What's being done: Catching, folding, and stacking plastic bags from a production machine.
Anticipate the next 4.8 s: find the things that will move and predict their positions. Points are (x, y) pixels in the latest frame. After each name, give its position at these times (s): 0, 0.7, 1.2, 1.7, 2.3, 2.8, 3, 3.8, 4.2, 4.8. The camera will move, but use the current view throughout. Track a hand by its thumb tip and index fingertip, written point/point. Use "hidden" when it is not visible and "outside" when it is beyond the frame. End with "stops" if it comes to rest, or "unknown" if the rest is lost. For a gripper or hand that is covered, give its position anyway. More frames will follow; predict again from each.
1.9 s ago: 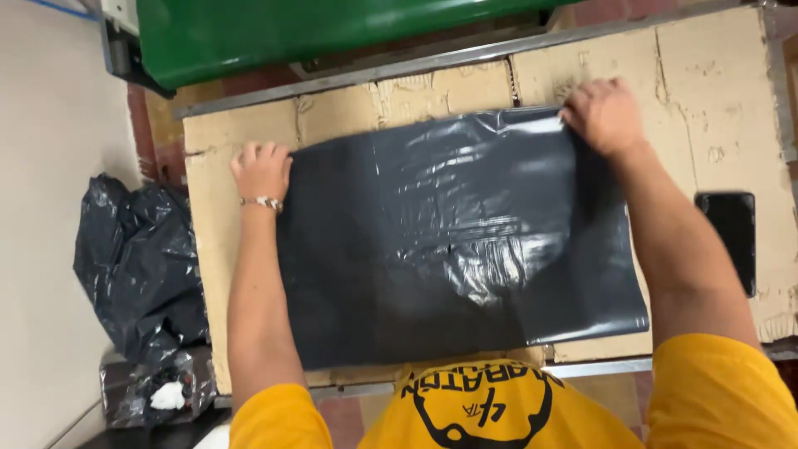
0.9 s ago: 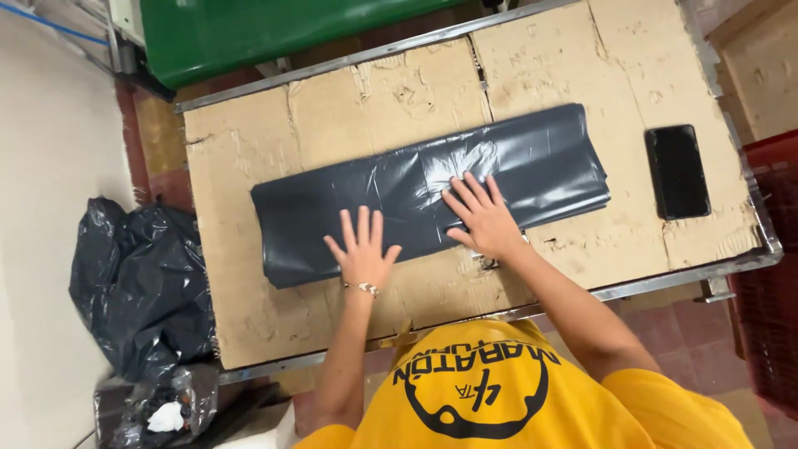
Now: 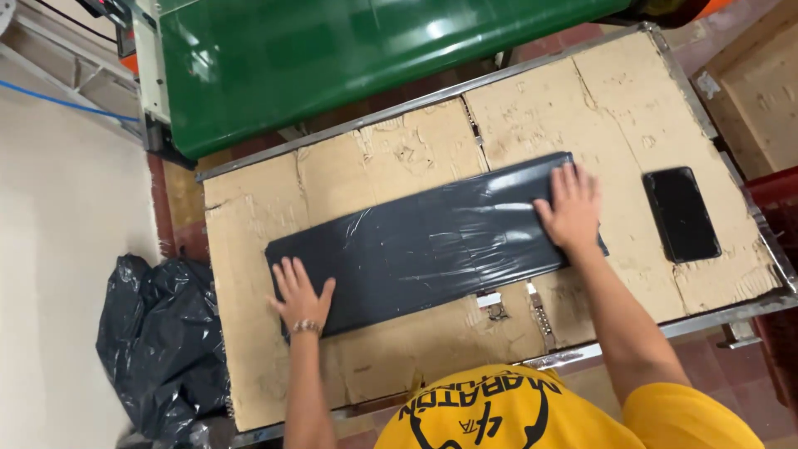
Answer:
black plastic bag: (430, 247) (477, 268) (501, 245) (500, 245) outside outside outside outside outside hidden
left hand: (340, 281)/(306, 256) (416, 254)/(429, 273) (436, 253)/(424, 262) (500, 226)/(490, 216) outside outside outside outside (591, 331)/(585, 327) (408, 341)/(408, 348)
right hand: (528, 203)/(545, 170) (470, 341)/(456, 330) (521, 321)/(517, 313) (559, 305)/(566, 291) outside outside outside outside (732, 221)/(729, 211) (518, 226)/(528, 198)

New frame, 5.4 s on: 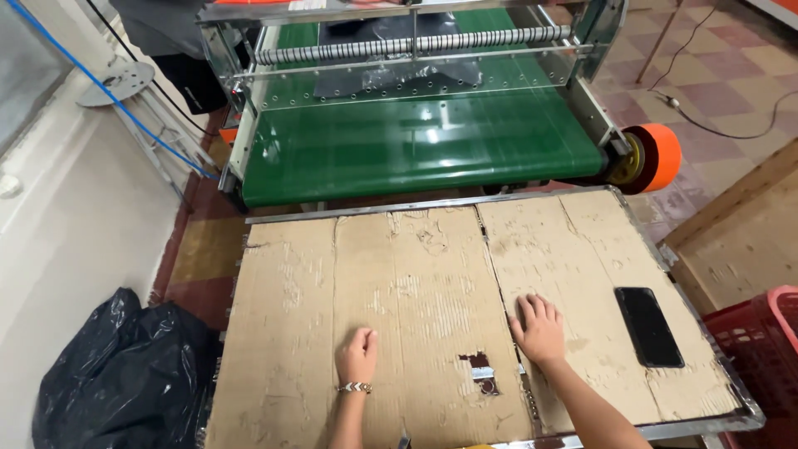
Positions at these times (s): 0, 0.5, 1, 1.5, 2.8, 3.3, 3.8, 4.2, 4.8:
left hand: (373, 331)/(371, 333) (374, 333)/(371, 339) (374, 336)/(370, 342) (374, 336)/(372, 340) (374, 337)/(372, 342) (374, 337)/(372, 342) (374, 339)/(372, 343) (374, 338)/(373, 343) (392, 293)/(392, 293)

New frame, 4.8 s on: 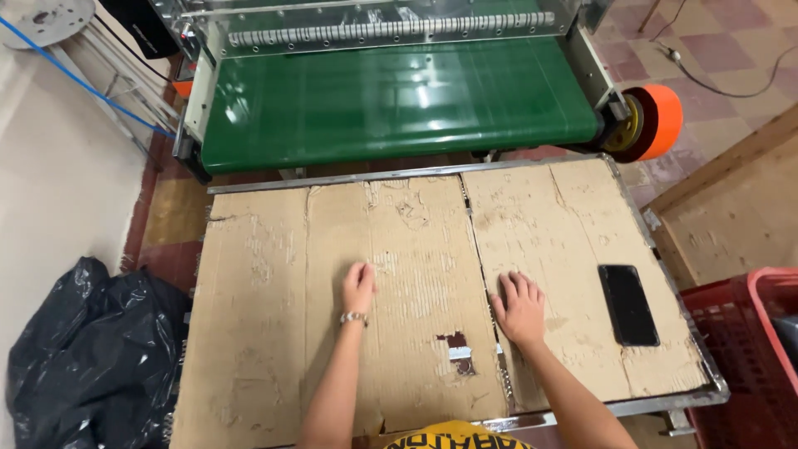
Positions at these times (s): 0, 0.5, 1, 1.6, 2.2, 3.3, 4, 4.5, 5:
black plastic bag: (378, 27) (378, 27) (389, 102) (384, 227) (393, 232) (404, 267) (402, 244) (402, 244) (402, 237)
left hand: (370, 266)/(371, 266) (384, 188)/(389, 196) (359, 179)/(373, 184) (330, 257)/(319, 250) (309, 126)/(306, 110) (388, 388)/(377, 364) (356, 282)/(334, 256) (352, 220)/(337, 206) (308, 186)/(343, 197)
right hand: (492, 295)/(501, 276) (495, 295)/(505, 274) (495, 294)/(504, 274) (521, 269)/(557, 240) (561, 231)/(566, 227) (475, 378)/(475, 357) (460, 270)/(468, 243) (481, 178)/(504, 160) (506, 172)/(509, 162)

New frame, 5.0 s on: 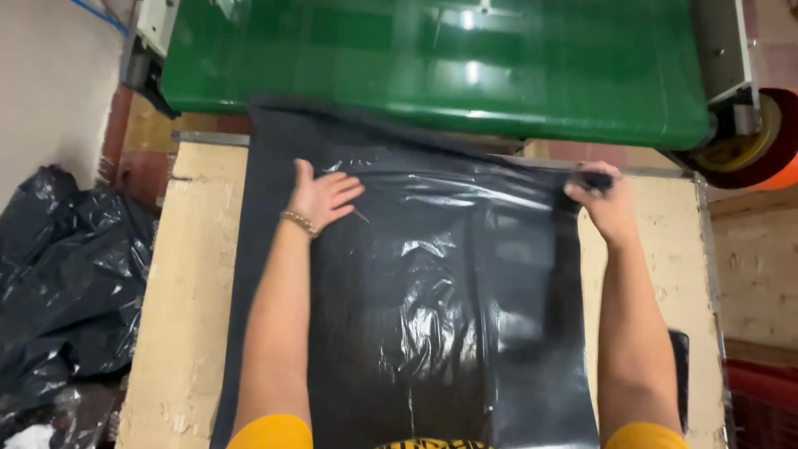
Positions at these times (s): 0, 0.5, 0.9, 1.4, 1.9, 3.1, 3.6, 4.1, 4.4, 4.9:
black plastic bag: (411, 287) (412, 329) (399, 332) (405, 327) (381, 383) (399, 381) (411, 378) (436, 416) (488, 382) (494, 393)
left hand: (301, 158)/(347, 174) (240, 204)/(241, 203) (315, 226)/(294, 195) (270, 221)/(267, 214) (206, 366)/(215, 370) (394, 355)/(382, 319) (286, 380)/(256, 340) (380, 448)/(374, 432) (392, 321)/(391, 325) (410, 343)/(402, 338)
right hand: (563, 190)/(572, 177) (581, 272)/(566, 274) (539, 266)/(523, 238) (542, 235)/(550, 218) (610, 364)/(613, 369) (424, 358)/(447, 321) (512, 345)/(557, 324) outside (476, 446)/(457, 429) (471, 446)/(460, 448)

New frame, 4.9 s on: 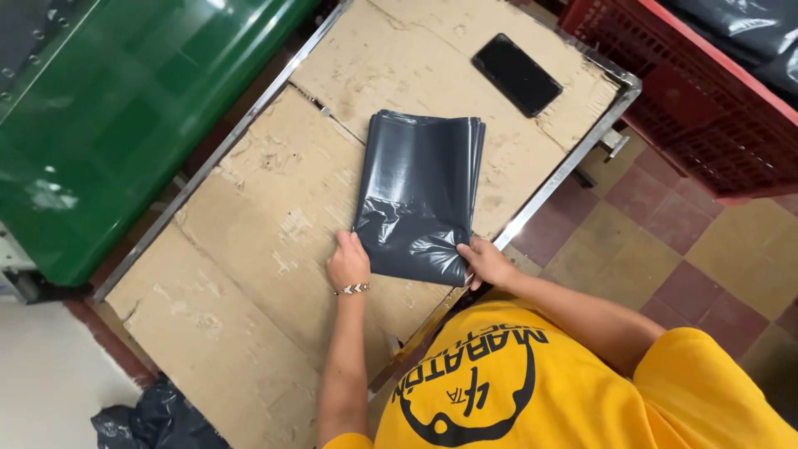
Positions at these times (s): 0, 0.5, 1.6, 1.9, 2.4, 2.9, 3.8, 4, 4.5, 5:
black plastic bag: (418, 197) (421, 195) outside outside outside outside hidden hidden hidden hidden
left hand: (355, 234)/(350, 238) (381, 173)/(361, 168) outside outside outside (658, 146)/(656, 144) (387, 268)/(388, 266) (338, 273)/(340, 270) (316, 274)/(316, 276) (316, 275)/(316, 277)
right hand: (458, 245)/(460, 255) (467, 217)/(477, 208) outside outside outside outside (403, 186)/(395, 156) stops

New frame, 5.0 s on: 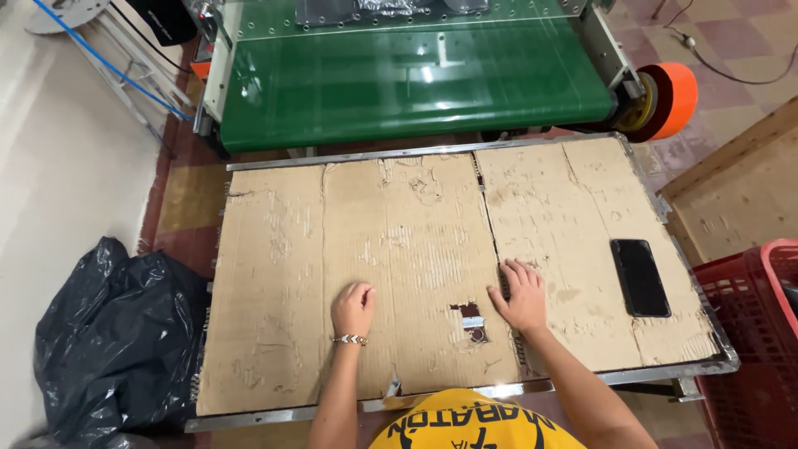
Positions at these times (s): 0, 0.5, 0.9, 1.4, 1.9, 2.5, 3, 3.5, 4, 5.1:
black plastic bag: (391, 10) (391, 10) (391, 10) (391, 10) (391, 10) (391, 10) (391, 10) (391, 10) (391, 10) (424, 193)
left hand: (372, 289)/(371, 290) (373, 288)/(371, 291) (372, 288)/(371, 290) (373, 288)/(371, 291) (372, 289)/(371, 291) (373, 289)/(371, 292) (373, 289)/(371, 292) (378, 259)/(377, 258) (388, 171)/(396, 177) (390, 246)/(405, 235)
right hand: (488, 288)/(500, 265) (488, 289)/(500, 266) (488, 288)/(500, 265) (489, 288)/(501, 265) (489, 288)/(499, 265) (490, 289)/(500, 266) (490, 289)/(500, 266) (488, 289)/(499, 266) (493, 286)/(502, 264) (557, 240)/(537, 241)

